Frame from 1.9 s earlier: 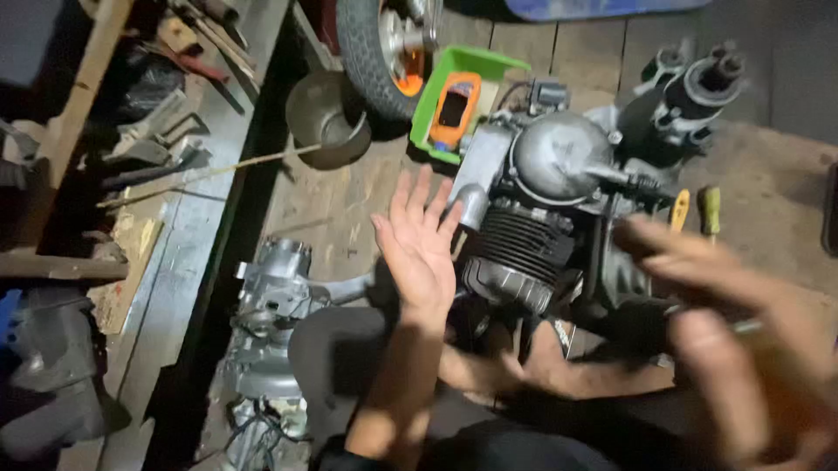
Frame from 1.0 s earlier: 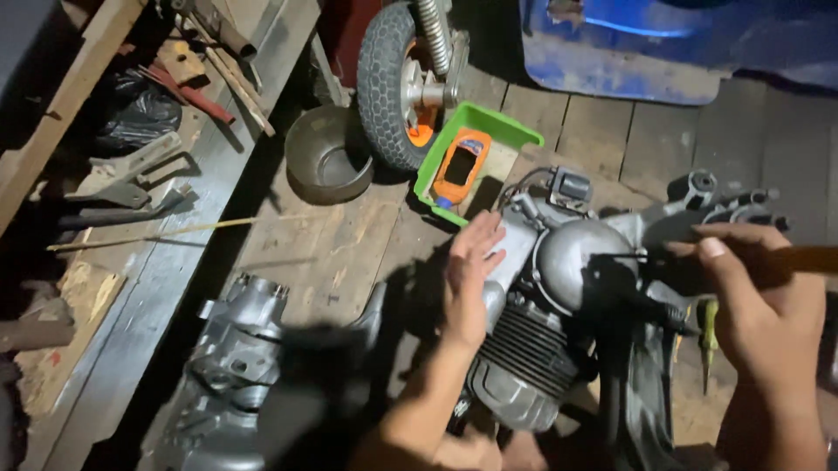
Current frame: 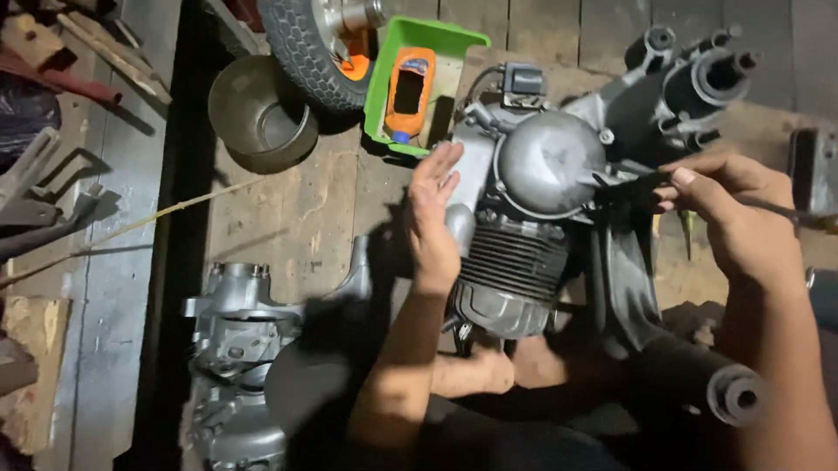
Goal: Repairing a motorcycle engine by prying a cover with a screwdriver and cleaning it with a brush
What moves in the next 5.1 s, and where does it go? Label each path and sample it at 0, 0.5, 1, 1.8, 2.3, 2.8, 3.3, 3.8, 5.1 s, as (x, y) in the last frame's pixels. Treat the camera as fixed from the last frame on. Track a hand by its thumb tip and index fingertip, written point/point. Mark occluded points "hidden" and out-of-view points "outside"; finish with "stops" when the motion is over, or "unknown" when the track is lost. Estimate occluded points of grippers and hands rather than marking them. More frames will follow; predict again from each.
long screwdriver with amber handle: (786, 213) (731, 244) (603, 268) (604, 264) (598, 273) (610, 267) (614, 266) (613, 265) (741, 274)
left hand: (414, 194)/(444, 151) (426, 181)/(449, 149) stops
right hand: (676, 172)/(669, 172) (597, 224)/(607, 218) (530, 225)/(546, 222) (530, 221)/(550, 222) (530, 222)/(553, 227) (536, 219)/(551, 226) (543, 218)/(559, 229) (543, 223)/(562, 234) (637, 213)/(646, 215)

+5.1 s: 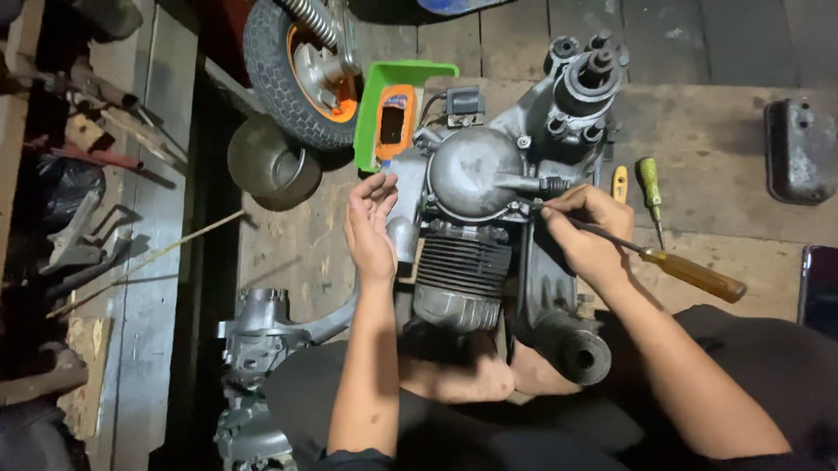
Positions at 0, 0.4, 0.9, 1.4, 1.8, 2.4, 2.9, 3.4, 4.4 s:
long screwdriver with amber handle: (644, 253) (614, 250) (624, 252) (613, 259) (570, 239) (567, 212) (605, 228) (634, 254) (619, 257)
left hand: (352, 198)/(381, 178) (349, 197)/(379, 178) (349, 196)/(380, 177) (348, 195)/(380, 177) (349, 189)/(381, 173) (388, 158)/(427, 169) (471, 163)/(432, 144) (442, 198)/(424, 200) (453, 194)/(446, 203)
right hand: (546, 207)/(553, 207) (538, 211)/(542, 210) (539, 210)/(545, 212) (538, 212)/(544, 216) (526, 214)/(534, 215) (518, 201)/(520, 197) (522, 209)/(536, 209) (538, 215)/(540, 218) (536, 215)/(539, 219)

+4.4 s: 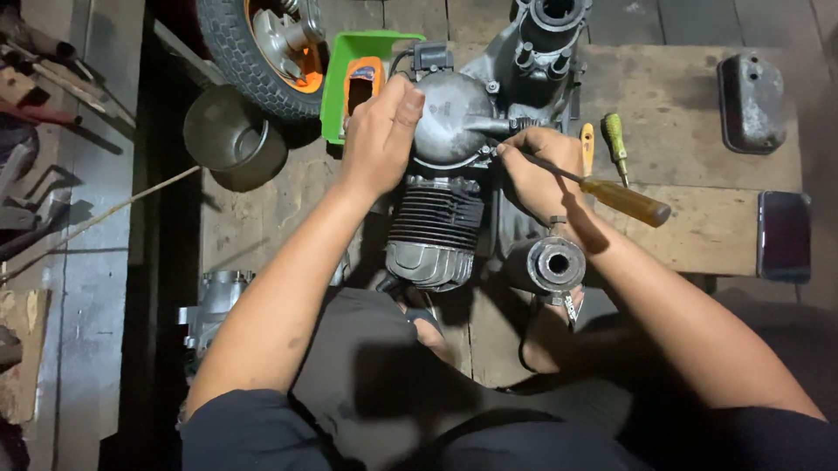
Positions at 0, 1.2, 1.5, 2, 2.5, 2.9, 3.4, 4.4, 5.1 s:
long screwdriver with amber handle: (585, 184) (605, 95) (578, 117) (448, 79) (510, 87) (471, 92) (541, 117) (597, 143) (598, 155)
left hand: (415, 96)/(410, 120) (415, 87)/(415, 104) (438, 99)/(435, 98) (463, 92)/(466, 80) (499, 103)/(512, 77) (497, 107)/(484, 103) (529, 125)/(539, 114) (446, 80)/(447, 76) (463, 92)/(463, 82)
right hand: (503, 147)/(506, 153) (500, 121)/(511, 139) (498, 128)/(510, 144) (499, 150)/(500, 138) (541, 135)/(541, 117) (582, 149)/(582, 137) (541, 153)/(561, 110) (656, 122)/(642, 149) (515, 145)/(518, 147)

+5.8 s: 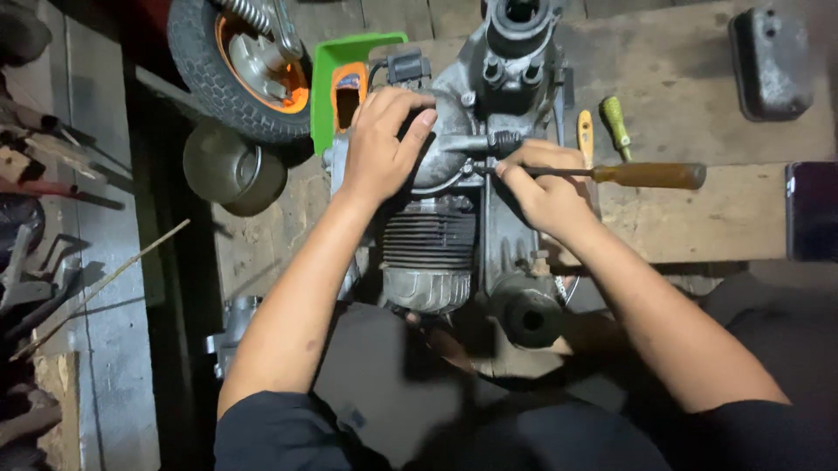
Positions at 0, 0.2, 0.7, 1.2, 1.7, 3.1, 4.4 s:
long screwdriver with amber handle: (593, 173) (589, 179) (580, 176) (589, 176) (585, 185) (584, 183) (586, 201)

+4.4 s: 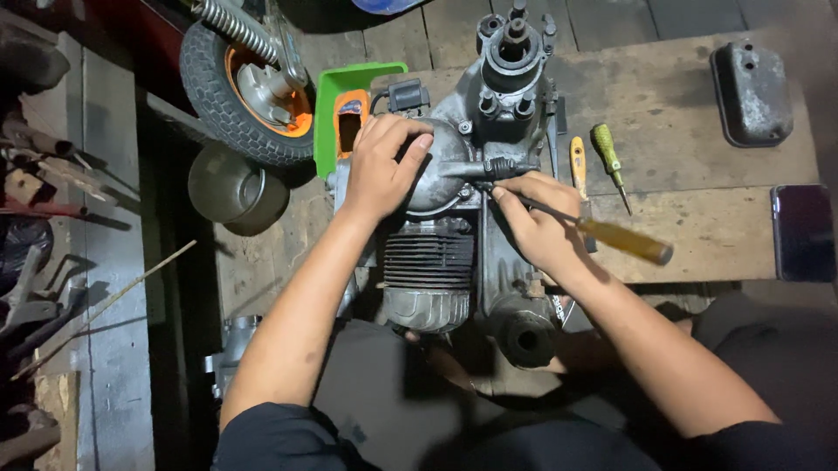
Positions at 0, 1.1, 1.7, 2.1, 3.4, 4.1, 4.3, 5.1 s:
long screwdriver with amber handle: (577, 224) (574, 222) (543, 210) (556, 205) (557, 209) (555, 205) (550, 207) (564, 214)
left hand: (428, 137)/(432, 131) (439, 205)/(435, 142) (433, 211)/(432, 144) (434, 211)/(431, 143) (424, 224)/(412, 121) stops
right hand: (499, 187)/(493, 188) (494, 190)/(488, 188) (474, 204)/(474, 205) (482, 197)/(480, 208) stops

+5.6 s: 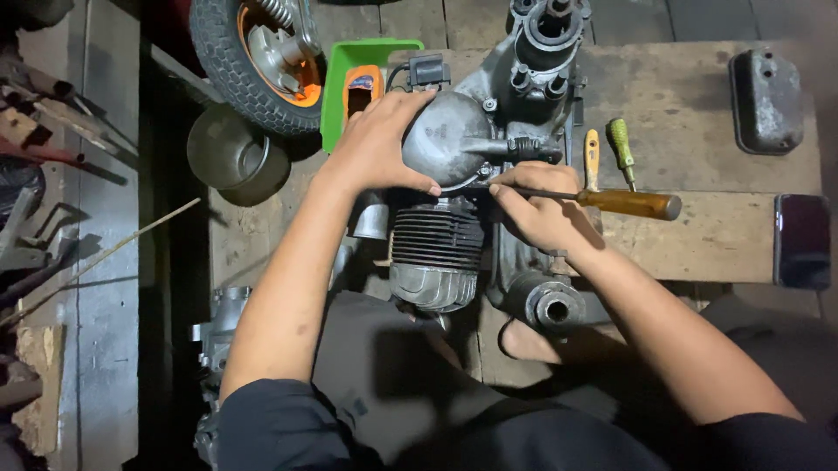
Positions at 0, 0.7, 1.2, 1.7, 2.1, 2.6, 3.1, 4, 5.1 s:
right hand: (496, 184)/(493, 187) (499, 183)/(492, 187) (495, 184)/(491, 187) (497, 181)/(492, 184) (499, 179)/(494, 185) (500, 178)/(493, 183) (501, 178)/(496, 183) (508, 161)/(504, 168) (507, 161)/(505, 168)

